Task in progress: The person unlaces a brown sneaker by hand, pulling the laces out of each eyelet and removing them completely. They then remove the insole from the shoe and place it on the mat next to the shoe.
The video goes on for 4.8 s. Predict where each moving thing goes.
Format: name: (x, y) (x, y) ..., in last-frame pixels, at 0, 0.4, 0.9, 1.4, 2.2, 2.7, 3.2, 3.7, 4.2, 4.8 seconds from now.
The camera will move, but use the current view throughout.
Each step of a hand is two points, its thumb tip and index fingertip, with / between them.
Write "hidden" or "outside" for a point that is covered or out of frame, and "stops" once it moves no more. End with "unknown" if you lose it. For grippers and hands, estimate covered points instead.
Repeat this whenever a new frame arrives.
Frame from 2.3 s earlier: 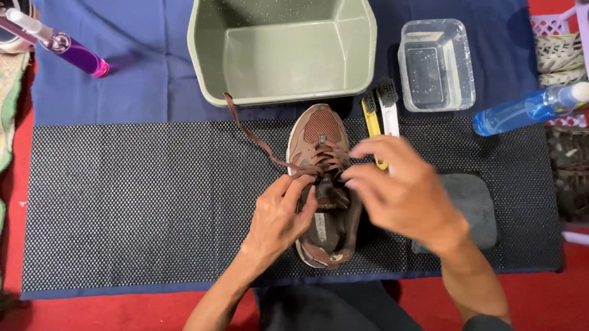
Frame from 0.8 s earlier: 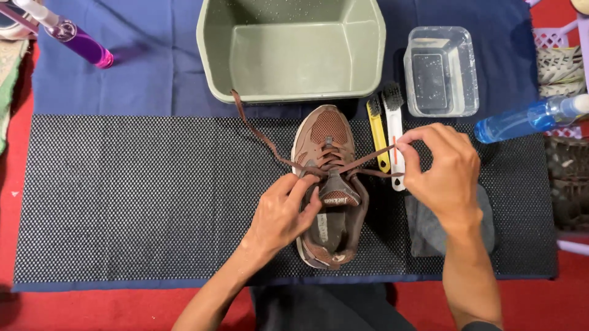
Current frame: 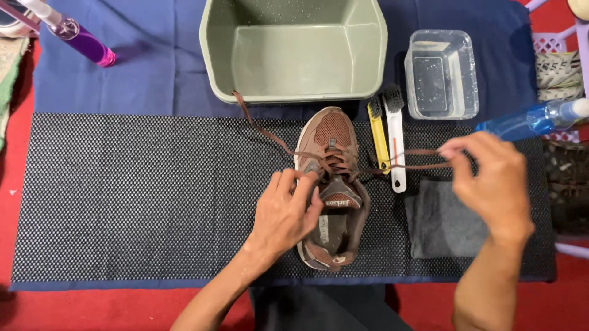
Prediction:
brown sneaker: (331, 190) (333, 190) (333, 190) (333, 191) (329, 190) (339, 193) (339, 192) (341, 194) (334, 193) (340, 199)
brown shoelace: (341, 164) (347, 166) (277, 135) (278, 139) (267, 140) (281, 134) (337, 165) (350, 168) (338, 160) (311, 135)
left hand: (314, 189)/(313, 176) (338, 175)/(345, 165) (357, 177)/(355, 176) (340, 176)/(352, 167) (350, 172)/(343, 173) (365, 175)/(374, 175) (330, 117)/(335, 103) (364, 129)/(371, 117) (297, 41)/(303, 48) (362, 179)/(356, 177)
right hand: (452, 151)/(442, 152) (358, 200)/(366, 161) (329, 240)/(326, 226) (356, 209)/(368, 192) (363, 198)/(366, 198) (364, 208)/(368, 210) (368, 209)/(374, 215) (369, 212)/(376, 223) (368, 216)/(373, 223) (368, 218)/(373, 225)

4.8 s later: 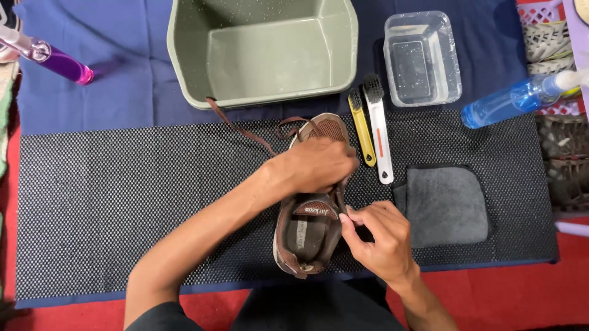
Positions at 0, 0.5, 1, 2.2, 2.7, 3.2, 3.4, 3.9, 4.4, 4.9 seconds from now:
brown shoelace: (285, 133) (278, 139) (296, 154) (280, 142) (309, 160) (305, 161) (312, 161) (310, 159) (287, 143) (300, 167)
left hand: (340, 174)/(334, 173) (350, 162)/(368, 142) (309, 207)/(297, 187) (295, 203)/(288, 187) (298, 208)/(291, 206) (299, 209)/(292, 206) (297, 207)/(290, 210) (295, 210)/(288, 208) (294, 208)/(288, 213) (303, 204)/(289, 192)
right hand: (343, 213)/(349, 220) (340, 218)/(342, 215) (323, 197)/(319, 178) (310, 183)/(305, 184) (337, 162)/(338, 159) (337, 142)/(319, 152) (345, 138)/(333, 125) (370, 98)/(340, 101) (310, 177)/(297, 179) (344, 168)/(323, 181)

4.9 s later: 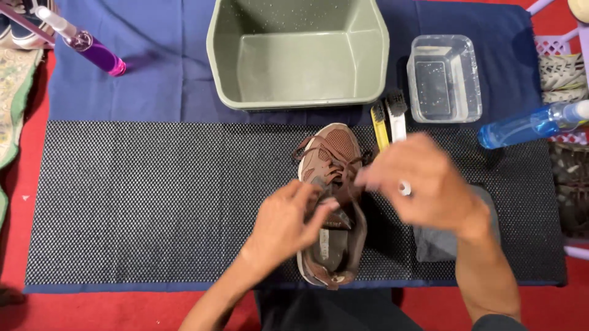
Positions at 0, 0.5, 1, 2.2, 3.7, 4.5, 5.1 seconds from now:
brown shoelace: (338, 168) (336, 159) (342, 171) (336, 200) (343, 174) (343, 169) (341, 166)
left hand: (334, 204)/(317, 192) (341, 193)/(336, 181) (324, 204)/(336, 180) (246, 323)/(255, 326) (327, 204)/(348, 196) (332, 204)/(351, 194) (330, 205)/(349, 187)
right hand: (381, 172)/(362, 183) (357, 184)/(355, 174) (354, 187)/(355, 157) (383, 182)/(377, 173) (351, 172)/(350, 154) (356, 173)/(355, 175) (349, 177)/(350, 181)

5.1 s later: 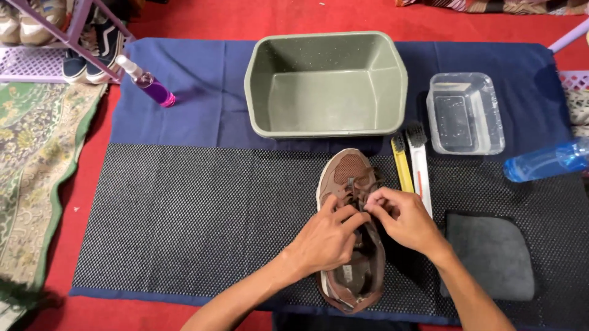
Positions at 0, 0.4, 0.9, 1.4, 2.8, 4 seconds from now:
brown shoelace: (361, 195) (373, 185) (364, 188) (376, 193) (351, 201) (375, 190)
left hand: (349, 231)/(367, 215) (348, 233)/(366, 215) (350, 232)/(369, 214) (352, 234)/(369, 215) (344, 200)/(335, 189) (342, 233)/(341, 215)
right hand: (368, 206)/(369, 209) (452, 161)/(447, 163) (374, 203)/(371, 205) (406, 199)/(400, 196) (351, 213)/(347, 196) (393, 155)/(385, 159)

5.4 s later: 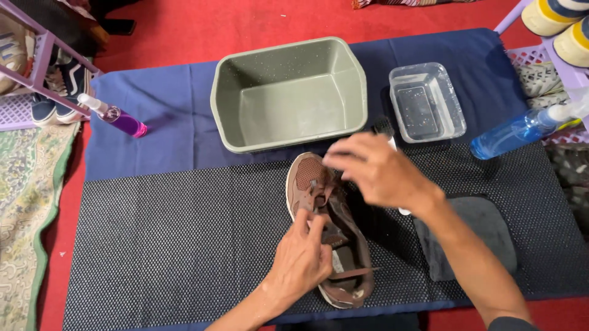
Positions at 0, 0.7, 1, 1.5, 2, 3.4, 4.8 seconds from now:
brown shoelace: (324, 191) (338, 197) (358, 177) (372, 158) (348, 183) (317, 206) (318, 195)
left hand: (320, 244)/(324, 224) (317, 248)/(329, 224) (319, 245)/(327, 216) (320, 243)/(329, 222) (321, 245)/(327, 221) (262, 226)/(257, 199) (288, 192)/(282, 183)
right hand: (346, 171)/(326, 160) (339, 169)/(330, 178) (411, 111)/(398, 118) (336, 201)/(315, 204) (371, 135)/(365, 138) (360, 208)/(350, 186) (338, 203)/(340, 197)

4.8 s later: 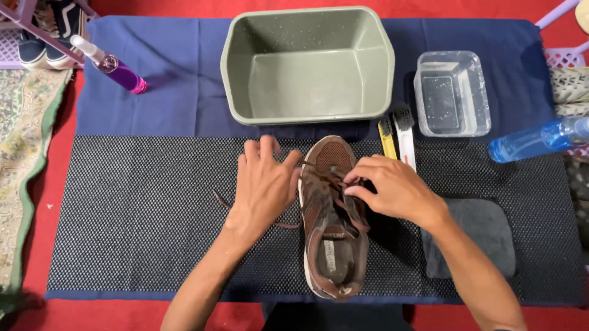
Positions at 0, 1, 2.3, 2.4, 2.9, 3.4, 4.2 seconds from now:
brown shoelace: (327, 180) (301, 196) (337, 193) (338, 194) (343, 191) (343, 208) (344, 210)
left hand: (297, 173)/(292, 164) (345, 189)/(343, 175) (319, 159)/(330, 150) (337, 165)/(343, 156) (348, 143)/(343, 151) (352, 195)/(357, 185) (367, 193)/(358, 184)
right hand: (348, 191)/(351, 185) (349, 221)/(355, 182) (356, 226)/(348, 217) (354, 227)/(348, 219) (362, 234)/(356, 227) (365, 231)/(360, 224) (367, 237)/(365, 235)

